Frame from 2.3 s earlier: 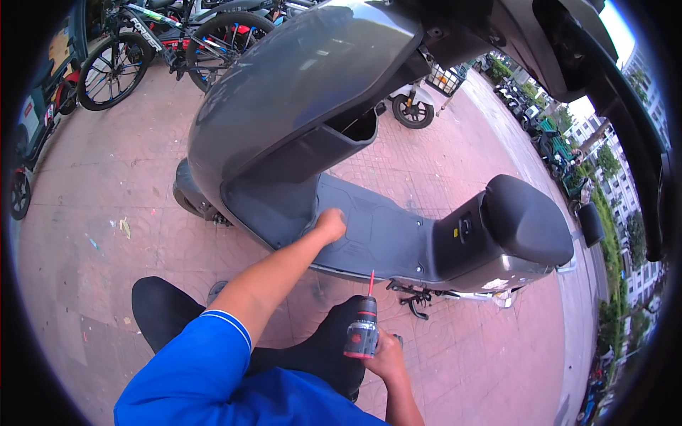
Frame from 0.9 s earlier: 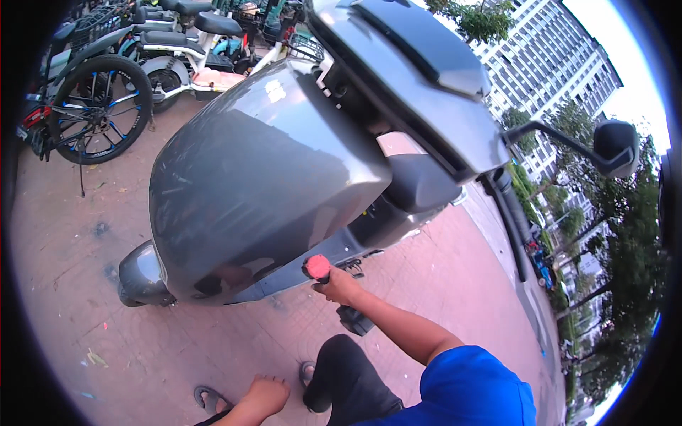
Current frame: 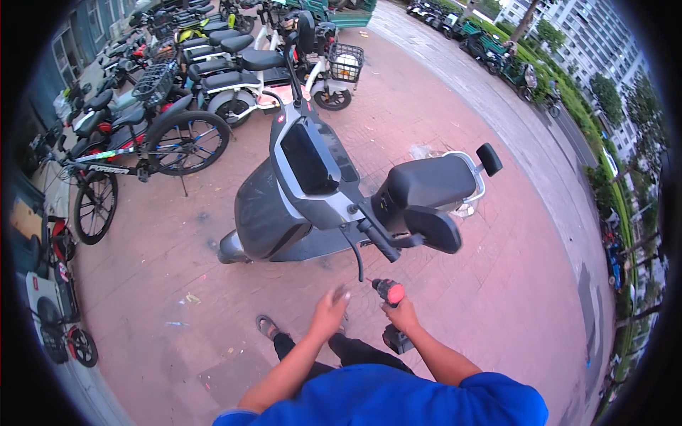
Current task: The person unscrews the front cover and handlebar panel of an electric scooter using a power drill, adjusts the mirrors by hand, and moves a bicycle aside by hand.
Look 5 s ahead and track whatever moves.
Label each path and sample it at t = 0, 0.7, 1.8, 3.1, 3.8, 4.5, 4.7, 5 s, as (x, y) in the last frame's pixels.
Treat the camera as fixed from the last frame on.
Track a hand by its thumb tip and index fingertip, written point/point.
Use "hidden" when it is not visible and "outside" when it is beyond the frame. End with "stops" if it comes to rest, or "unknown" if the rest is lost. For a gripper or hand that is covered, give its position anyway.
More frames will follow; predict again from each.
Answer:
red and black cordless drill: (393, 304) (431, 254) (387, 212) (388, 220) (388, 214) stops
gray scooter handlebar with display and mirrors: (312, 165) (314, 152) stops
left hand: (346, 295)/(340, 285) (313, 236)/(309, 248) (338, 223)/(310, 207) (341, 211)/(318, 203) stops
right hand: (384, 305)/(391, 299) (423, 260)/(425, 259) (385, 225)/(382, 221) (383, 230)/(379, 227) (382, 226)/(383, 221) (384, 224)/(386, 221) unknown

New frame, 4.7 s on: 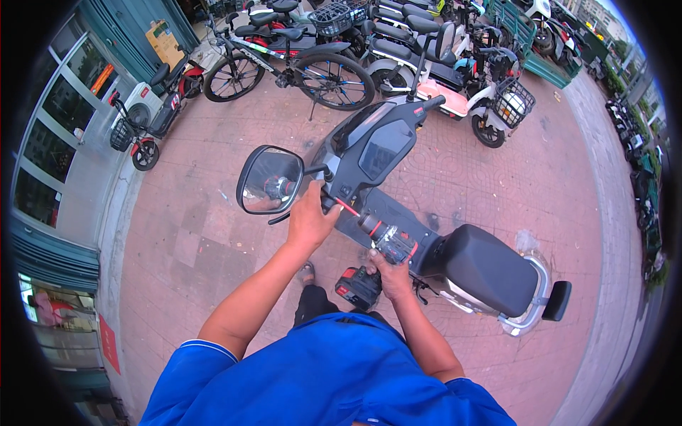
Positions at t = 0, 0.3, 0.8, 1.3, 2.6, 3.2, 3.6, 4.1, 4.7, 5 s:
red and black cordless drill: (389, 250) (391, 252) (419, 272) (439, 280) (442, 248) (441, 283) (468, 277) (475, 276) (442, 301) (411, 337)
gray scooter handlebar with display and mirrors: (372, 146) (373, 146) (376, 147) (376, 147) (376, 147) (345, 147) (361, 151) (371, 152) (359, 161) (362, 163)
small silver screw: hidden hidden (348, 237) hidden (390, 220) hidden hidden hidden hidden hidden
left hand: (338, 206)/(323, 184) (339, 209)/(323, 184) (357, 242)/(366, 249) (371, 245)/(378, 248) (389, 221)/(392, 214) (310, 236)/(297, 222) (335, 260)/(319, 249) (353, 259)/(338, 250) (396, 291)/(386, 282) (321, 323)/(322, 309)

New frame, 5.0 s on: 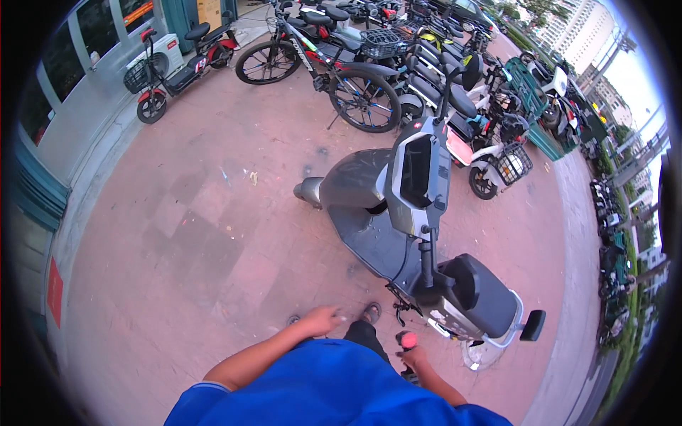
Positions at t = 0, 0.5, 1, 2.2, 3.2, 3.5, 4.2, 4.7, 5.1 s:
red and black cordless drill: (408, 345) (382, 336) (342, 293) (311, 197) (332, 169) (333, 170) (348, 177) stops
gray scooter handlebar with display and mirrors: (419, 176) (419, 176) (419, 176) (414, 173) (443, 191) (443, 194) (444, 199) stops
small silver screw: hidden (277, 280) (258, 235) hidden hidden hidden hidden hidden hidden
left hand: (342, 319)/(340, 307) (277, 281)/(277, 276) (262, 236)/(262, 235) (422, 114)/(438, 113) (441, 116)/(448, 112) stops
right hand: (398, 353)/(405, 353) (368, 346)/(371, 347) (336, 302)/(343, 303) (309, 188)/(309, 194) (335, 165)/(340, 172) (336, 167)/(341, 172) (356, 172)/(356, 176) stops

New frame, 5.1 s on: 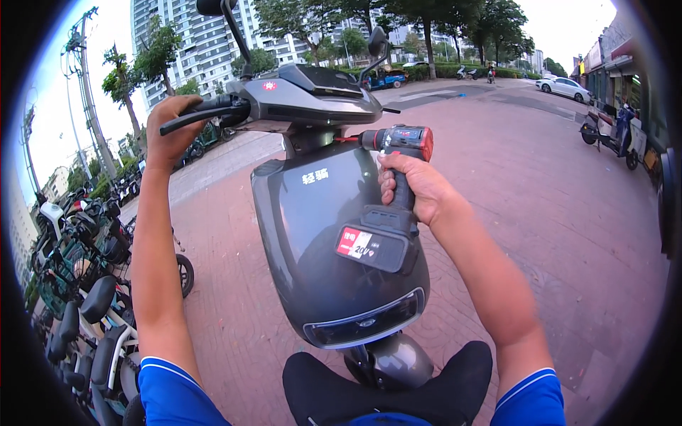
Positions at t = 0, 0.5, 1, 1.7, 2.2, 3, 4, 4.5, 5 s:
red and black cordless drill: (401, 160) (403, 160) (404, 159) (400, 161) (419, 171) (314, 210) (275, 203) (266, 200) (223, 172)
left hand: (203, 115)/(198, 102) (203, 116)/(199, 101) (265, 161)/(275, 154) (299, 144)/(313, 149) (302, 146)/(319, 149) (290, 183)/(302, 169) (265, 177)/(280, 165) (258, 178)/(273, 162) (246, 183)/(253, 173)
right hand: (381, 157)/(387, 165) (382, 158)/(387, 166) (382, 155)/(388, 166) (383, 156)/(389, 169) (402, 174)/(403, 187) (344, 213)/(343, 198) (308, 210)/(309, 201) (302, 211)/(302, 201) (271, 186)/(275, 170)

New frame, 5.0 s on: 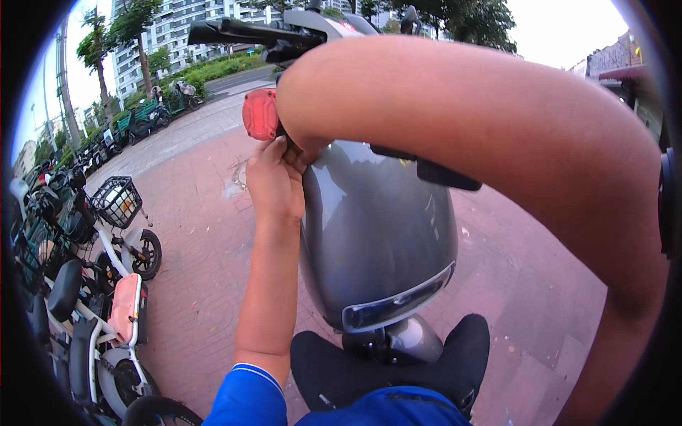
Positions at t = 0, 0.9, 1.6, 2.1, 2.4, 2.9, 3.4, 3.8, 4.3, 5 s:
red and black cordless drill: (266, 115) (280, 131) (323, 161) (390, 185) (441, 220) (512, 200) (498, 219) (481, 232) (479, 237) (328, 237)
left hand: (280, 136)/(291, 125) (298, 132)/(306, 122) (290, 139)/(309, 131) (335, 105)/(326, 102) (348, 109)/(331, 106) (334, 109)/(328, 108) (342, 108)/(326, 110) (338, 102)/(324, 109) (323, 99)/(316, 105) (256, 153)/(275, 159)
right hand: (335, 140)/(338, 122) (355, 152)/(348, 136) (385, 174)/(381, 166) (436, 212)/(443, 192) (464, 244)/(475, 218) (491, 232)/(489, 216) (490, 232)/(472, 225) (475, 242)/(458, 238) (473, 246)/(454, 240) (382, 228)/(373, 197)

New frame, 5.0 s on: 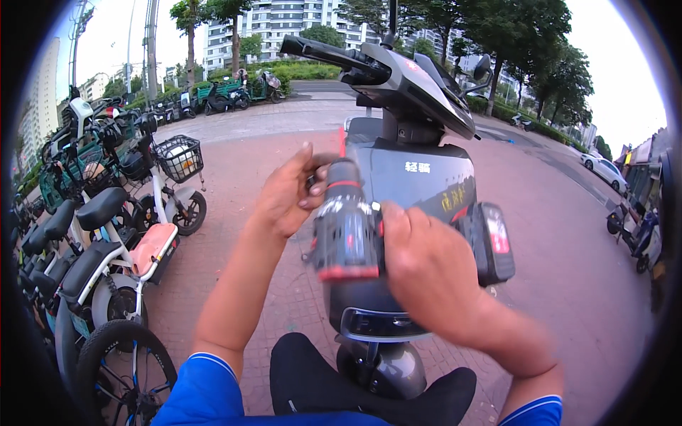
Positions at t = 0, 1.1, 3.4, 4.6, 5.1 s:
red and black cordless drill: (350, 232) (354, 179) (352, 183) (392, 209) (397, 202)
left hand: (316, 153)/(330, 163) (364, 107)/(371, 115) (364, 92)/(373, 104) (376, 99)/(377, 107) (378, 105)/(381, 109)
right hand: (396, 239)/(395, 211) (387, 187)/(389, 160) (381, 189)/(386, 189) (422, 221)/(424, 213) (432, 213)/(431, 205)

